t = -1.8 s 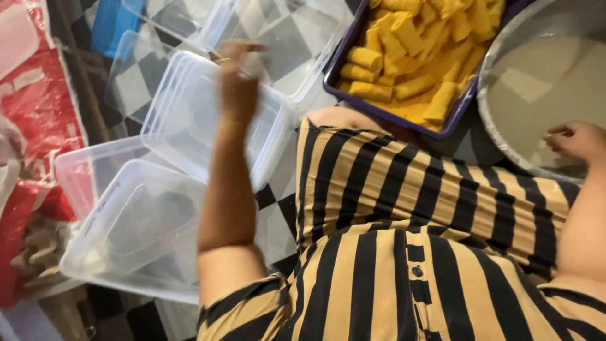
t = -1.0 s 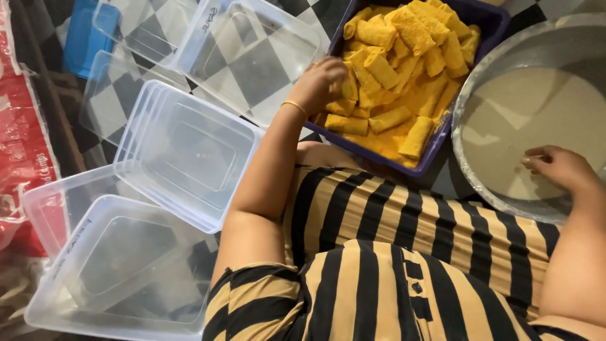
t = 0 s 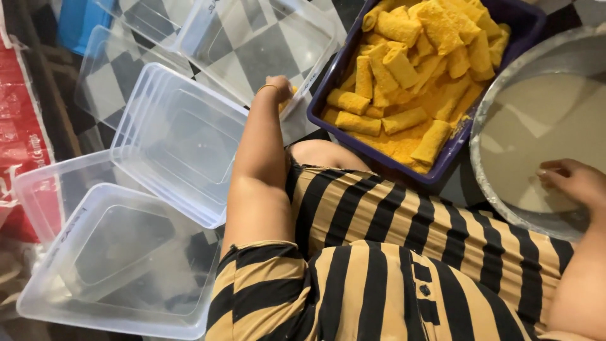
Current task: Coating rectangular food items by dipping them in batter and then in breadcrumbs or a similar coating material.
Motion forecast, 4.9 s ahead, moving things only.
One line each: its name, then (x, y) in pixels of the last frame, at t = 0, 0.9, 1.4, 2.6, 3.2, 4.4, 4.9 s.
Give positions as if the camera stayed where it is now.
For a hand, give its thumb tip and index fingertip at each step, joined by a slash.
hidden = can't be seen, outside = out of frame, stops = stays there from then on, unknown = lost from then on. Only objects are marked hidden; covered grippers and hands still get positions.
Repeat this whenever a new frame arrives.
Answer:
yellow breaded roll: (347, 101) (356, 86) (277, 71) (275, 98) stops
yellow breaded roll: hidden (365, 109) (365, 109) (364, 109) (366, 100) (263, 94) (264, 90)
left hand: (289, 83)/(285, 81) (353, 92)/(350, 73) (281, 66)/(278, 50) (366, 114)/(347, 100) (367, 109)/(376, 97) (260, 86)/(256, 87) (349, 70)/(348, 59)

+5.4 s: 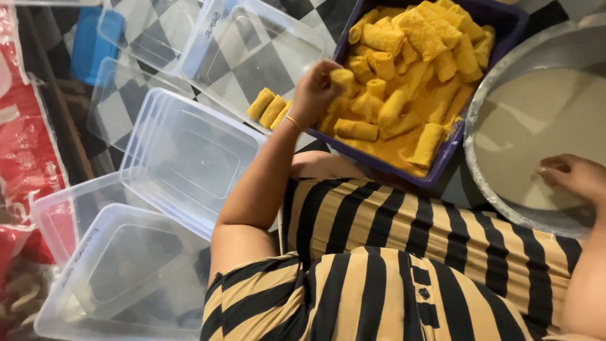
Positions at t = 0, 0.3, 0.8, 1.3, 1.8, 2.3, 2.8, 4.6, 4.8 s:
yellow breaded roll: (343, 81) (268, 71) (258, 102) (253, 89) stops
yellow breaded roll: (367, 107) (367, 107) (367, 107) (371, 115) (353, 81) (244, 65) (248, 81) (242, 80) (242, 80)
left hand: (339, 88)/(337, 71) (272, 73)/(271, 54) (255, 100)/(255, 96) (351, 116)/(359, 101) (347, 80)/(348, 61) (248, 57)/(245, 49) (255, 76)/(249, 64) (292, 40)/(296, 28) (352, 74)/(351, 71)
right hand: (542, 173)/(547, 167) (548, 174)/(554, 165) (557, 181)/(562, 169) (542, 170)/(548, 166) (544, 171)/(550, 164) unknown

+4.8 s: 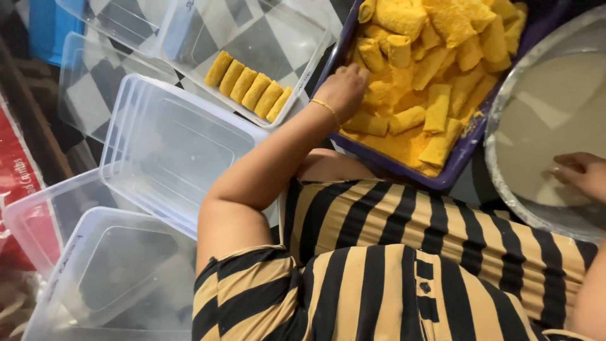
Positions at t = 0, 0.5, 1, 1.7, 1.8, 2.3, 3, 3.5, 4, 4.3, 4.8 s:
yellow breaded roll: (358, 68) (363, 97) (288, 54) (293, 70) (294, 72) (297, 82) stops
yellow breaded roll: (378, 93) (378, 93) (378, 93) (378, 93) (378, 93) (367, 88) (388, 77) (392, 81) (350, 61) (283, 63) (289, 71)
left hand: (357, 87)/(357, 83) (354, 103)/(366, 87) (289, 51)/(286, 33) (306, 65)/(303, 56) (334, 65)/(327, 64) (362, 105)/(364, 82) (389, 87)/(394, 65) (398, 96)/(397, 70) (345, 62)/(344, 40) (286, 58)/(284, 46) (292, 67)/(288, 59)
right hand: (555, 171)/(562, 161) (550, 178)/(559, 169) (548, 180)/(554, 168) (543, 176)/(552, 167) (542, 174)/(548, 166) (537, 172)/(547, 163) (534, 169)/(545, 161) (532, 169)/(543, 160) (537, 170)/(544, 162) (535, 172)/(543, 165) (536, 172)/(549, 166)

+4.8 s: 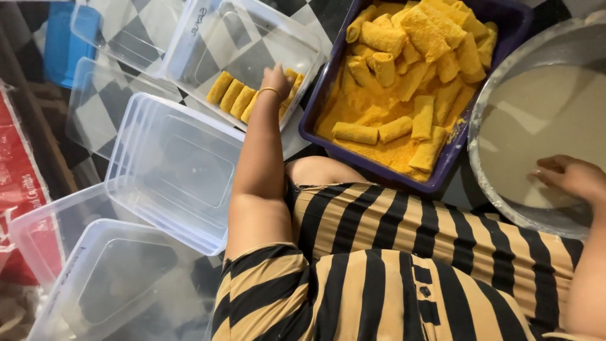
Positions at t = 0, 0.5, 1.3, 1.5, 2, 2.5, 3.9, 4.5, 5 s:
yellow breaded roll: (347, 82) (352, 72) (298, 50) (309, 61) (314, 61) hidden (312, 61) stops
yellow breaded roll: hidden hidden (350, 82) (350, 82) (350, 82) (353, 77) (305, 57) stops
left hand: (291, 78)/(287, 70) (354, 82)/(360, 65) (296, 51)/(292, 32) (308, 59)/(304, 45) (311, 59)/(309, 54) (350, 81)/(352, 60) (308, 54)/(301, 46) (298, 55)/(293, 54) (283, 90)/(285, 80)

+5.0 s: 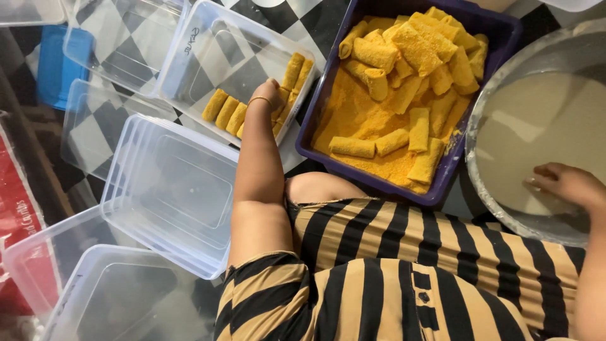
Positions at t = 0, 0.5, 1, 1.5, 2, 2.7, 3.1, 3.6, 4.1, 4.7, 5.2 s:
yellow breaded roll: (377, 83) (377, 83) (390, 87) (298, 57) (266, 93) stops
yellow breaded roll: (375, 54) (375, 54) (375, 54) (375, 54) (375, 54) (374, 61) (262, 63) (258, 79) (256, 87) stops
yellow breaded roll: (352, 39) (352, 39) (352, 39) (352, 39) (352, 39) (352, 39) (352, 39) (352, 39) (353, 35) (358, 32) (309, 33)
left hand: (275, 101)/(277, 90) (319, 70)/(313, 65) (391, 98)/(390, 82) (296, 57)/(290, 28) (269, 86)/(267, 76) (361, 71)/(367, 52) (266, 74)/(260, 53) (264, 76)/(259, 59) (342, 43)/(343, 31) (348, 41)/(346, 34) (298, 38)/(297, 14)
right hand: (530, 182)/(542, 173) (529, 180)/(537, 169) (526, 176)/(535, 165) (526, 178)/(536, 169) (529, 177)/(537, 169) (521, 178)/(530, 169) (525, 181)/(533, 171) (527, 179)/(540, 169) (517, 178)/(528, 167) (515, 177)/(526, 168) (521, 176)/(529, 166)

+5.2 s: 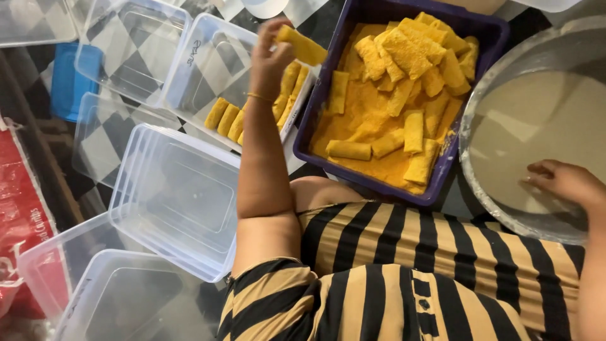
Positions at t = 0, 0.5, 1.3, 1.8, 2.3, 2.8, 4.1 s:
yellow breaded roll: (302, 45) (270, 72) (275, 73) stops
yellow breaded roll: (338, 92) (338, 92) (338, 92) (352, 109) (364, 118) (258, 50) (266, 63)
left hand: (292, 51)/(290, 28) (268, 64)/(262, 54) (290, 51)/(286, 40) (339, 99)/(344, 88) (350, 120)/(357, 105) (259, 54)/(261, 40) (367, 63)/(355, 48)
right hand: (528, 181)/(537, 170) (534, 190)/(546, 179) (529, 188)/(541, 177) (524, 180)/(534, 170) (521, 180)/(530, 169) (532, 187)/(537, 177) (523, 185)/(528, 174)

